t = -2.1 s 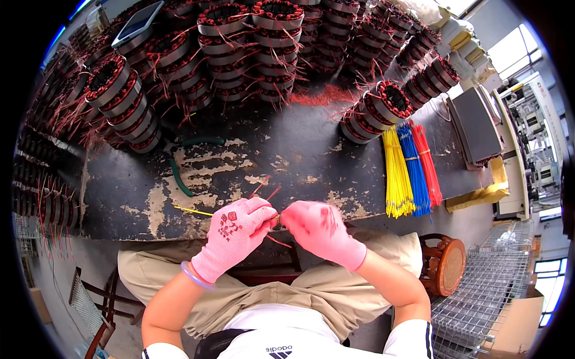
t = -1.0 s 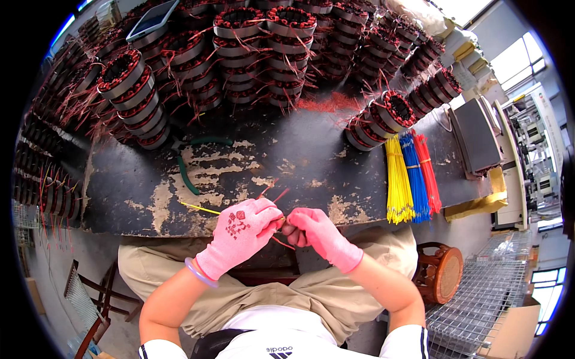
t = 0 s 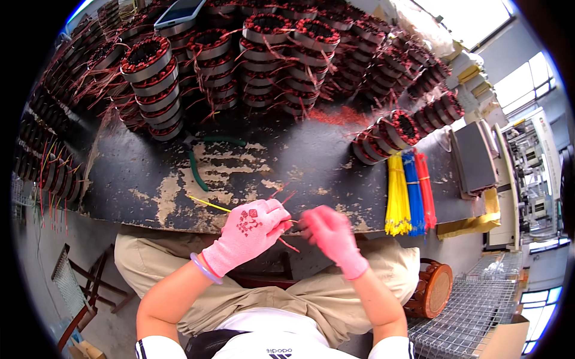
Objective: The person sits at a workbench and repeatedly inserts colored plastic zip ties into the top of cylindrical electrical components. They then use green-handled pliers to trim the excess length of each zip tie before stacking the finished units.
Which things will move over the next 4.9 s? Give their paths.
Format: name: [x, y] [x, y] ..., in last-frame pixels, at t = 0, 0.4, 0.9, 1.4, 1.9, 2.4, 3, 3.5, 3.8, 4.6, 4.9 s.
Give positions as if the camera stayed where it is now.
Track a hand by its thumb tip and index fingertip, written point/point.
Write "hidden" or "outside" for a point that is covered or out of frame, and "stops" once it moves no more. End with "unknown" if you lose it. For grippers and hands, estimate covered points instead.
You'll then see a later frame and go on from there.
red-wound motor stator: hidden hidden [265, 231] [255, 229] [283, 220] [283, 220] hidden hidden hidden hidden hidden
yellow tie wire: [214, 206] [213, 205] [209, 219] [261, 218] [232, 200] stops
blue tie wire: hidden hidden hidden hidden hidden [209, 215] [210, 210] [219, 208] stops
left hand: [283, 226]/[283, 220] [278, 225]/[281, 218] [263, 220]/[270, 202] [252, 212]/[257, 197] [305, 249]/[316, 233] [267, 211]/[279, 191] [275, 220]/[280, 210] [282, 222]/[283, 214] [281, 223]/[283, 215] stops
right hand: [307, 214]/[305, 217] [296, 232]/[288, 220] [292, 234]/[278, 219] [425, 228]/[425, 238] [371, 269]/[377, 273] [278, 205]/[276, 205] [294, 220]/[295, 211] [291, 211]/[288, 205] [295, 228]/[298, 208] [289, 223]/[293, 219] [299, 225]/[304, 211]

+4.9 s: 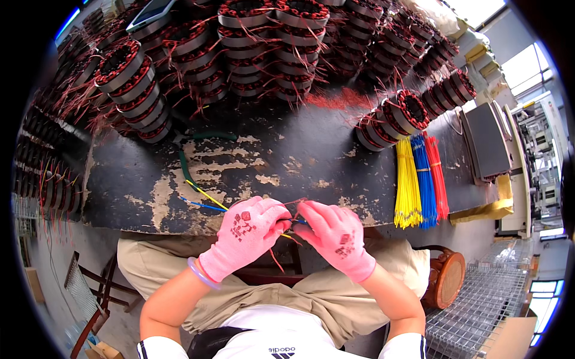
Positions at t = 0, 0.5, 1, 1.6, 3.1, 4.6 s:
red-wound motor stator: hidden hidden hidden hidden [259, 238] [251, 228]
blue tie wire: [215, 207] [219, 209] [218, 209] [219, 210] [206, 221] [208, 217]
left hand: [282, 224]/[285, 216] [280, 225]/[284, 217] [280, 225]/[285, 217] [281, 229]/[286, 222] [263, 220]/[271, 206] [248, 205]/[259, 183]
right hand: [301, 222]/[305, 207] [297, 224]/[297, 210] [296, 227]/[297, 216] [300, 224]/[301, 232] [281, 222]/[293, 222] [447, 211]/[448, 211]

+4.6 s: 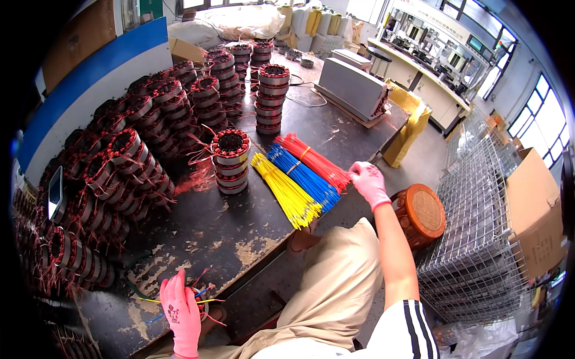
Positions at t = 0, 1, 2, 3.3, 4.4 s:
red tie wire: [345, 173] [166, 325] [160, 315] [164, 310] [165, 309]
left hand: [186, 291]/[181, 273] [190, 290]/[183, 278] [197, 288]/[194, 282] [206, 291]/[202, 285] [206, 292]/[203, 287]
right hand: [351, 174]/[354, 173] [213, 281]/[212, 278] [205, 276]/[200, 274] [215, 283]/[208, 275] [212, 282]/[216, 283]

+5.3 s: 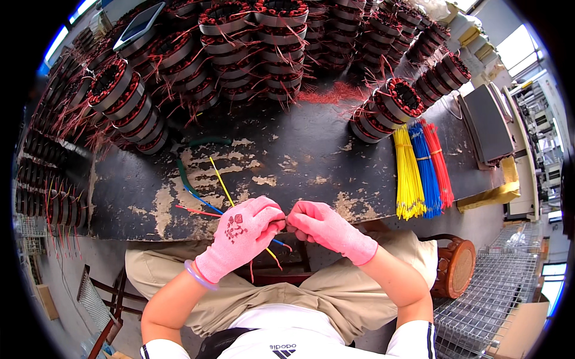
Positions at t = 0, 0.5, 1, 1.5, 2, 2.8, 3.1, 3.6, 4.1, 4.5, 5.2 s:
red-wound motor stator: hidden hidden hidden hidden [244, 226] [263, 227] [264, 222] [228, 203] [219, 203] [221, 204] [225, 202]
yellow tie wire: [228, 197] [228, 197] [228, 197] [228, 197] [252, 231] [214, 196] [216, 194] [240, 205] [228, 207] [230, 207] [230, 201]
blue tie wire: [213, 207] [213, 207] [213, 207] [213, 207] [257, 223] [214, 219] [218, 219] [249, 198] [236, 201] [237, 202] [238, 195]
red tie wire: [209, 214] [206, 215] [208, 215] [208, 215] [256, 219] [207, 242] [211, 238] [247, 186] [240, 189] [242, 189] [235, 182]
green-handled pliers: [189, 155] [189, 155] [189, 155] [189, 155] [189, 155] [184, 158] [196, 142] [299, 204] [283, 213] [279, 210] [296, 206]
left hand: [274, 224]/[278, 218] [273, 223]/[276, 216] [274, 224]/[279, 217] [274, 223]/[277, 216] [239, 224]/[247, 199] [269, 245]/[260, 202] [269, 245]/[262, 199] [239, 231]/[236, 182] [225, 231]/[230, 183] [226, 233]/[231, 183] [232, 231]/[222, 180]
right hand: [295, 213]/[294, 222] [286, 225]/[288, 212] [291, 227]/[292, 216] [296, 228]/[288, 214] [296, 218]/[272, 210] [191, 185]/[220, 138] [207, 156]/[222, 129] [316, 215]/[301, 214] [288, 219]/[279, 228] [284, 217]/[278, 225] [303, 210]/[287, 223]

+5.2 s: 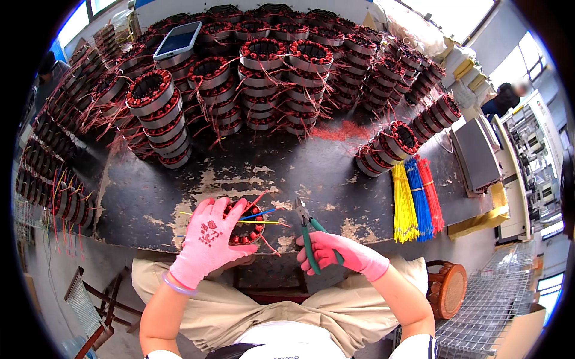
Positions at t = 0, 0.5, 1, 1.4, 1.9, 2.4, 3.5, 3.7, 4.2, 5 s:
red-wound motor stator: [242, 223] [241, 224] [242, 224] [243, 225] [242, 225] [243, 225] [237, 222] [237, 222] [155, 236] [144, 233]
yellow tie wire: [246, 222] [248, 222] [249, 222] [249, 221] [245, 221] [248, 220] [238, 214] [238, 214] [157, 229] [145, 225]
blue tie wire: [251, 217] [252, 217] [253, 217] [250, 215] [247, 215] [248, 216] [235, 213] [235, 212] [156, 222] [142, 221]
red tie wire: [252, 205] [249, 206] [249, 206] [245, 204] [241, 209] [241, 208] [222, 197] [222, 196] [146, 220] [137, 217]
green-handled pliers: [310, 227] [299, 238] [294, 233] [292, 226] [302, 235] [298, 227] [291, 227] [294, 219] [197, 202] [182, 182]
left hand: [246, 250]/[241, 202] [245, 250]/[241, 201] [245, 249]/[241, 202] [253, 249]/[236, 203] [247, 250]/[236, 200] [250, 249]/[237, 199] [254, 240]/[217, 202] [252, 240]/[219, 202] [162, 257]/[142, 214] [155, 252]/[129, 211]
right hand: [313, 233]/[296, 244] [309, 235]/[284, 256] [304, 228]/[279, 248] [301, 226]/[284, 241] [307, 239]/[298, 255] [300, 233]/[293, 243] [291, 230]/[284, 241] [298, 224]/[289, 234] [200, 212]/[203, 177] [292, 180]/[292, 155]

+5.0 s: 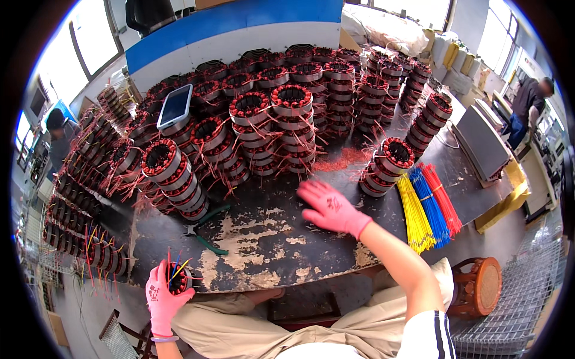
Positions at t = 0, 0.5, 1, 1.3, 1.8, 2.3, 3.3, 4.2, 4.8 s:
red-wound motor stator: [177, 279] [80, 256] [88, 247] [85, 247] [90, 245] [90, 245] [90, 245] hidden hidden
yellow tie wire: [177, 272] [76, 247] [84, 237] [84, 235] hidden hidden hidden hidden hidden
blue tie wire: [174, 268] [73, 250] [82, 240] [78, 238] hidden hidden hidden hidden hidden
red tie wire: [169, 266] [70, 251] [79, 240] [76, 240] hidden hidden hidden hidden hidden
red-wound motor stator: [396, 154] [396, 154] [396, 154] [396, 154] [395, 154] [384, 185] [320, 243] [309, 253] [309, 256]
left hand: [188, 294]/[161, 261] [91, 272]/[65, 245] [97, 253]/[78, 233] [84, 245]/[70, 236] [245, 271]/[232, 250] [292, 284]/[285, 264] [330, 279]/[320, 251] [314, 274]/[322, 260] [319, 276]/[324, 261]
right hand: [303, 217]/[300, 194] [311, 262]/[301, 238] [314, 260]/[305, 237] [312, 258]/[302, 236] [392, 167]/[396, 150] [367, 202]/[377, 189] [328, 254]/[322, 239] [415, 242]/[424, 241] [420, 243]/[425, 242]

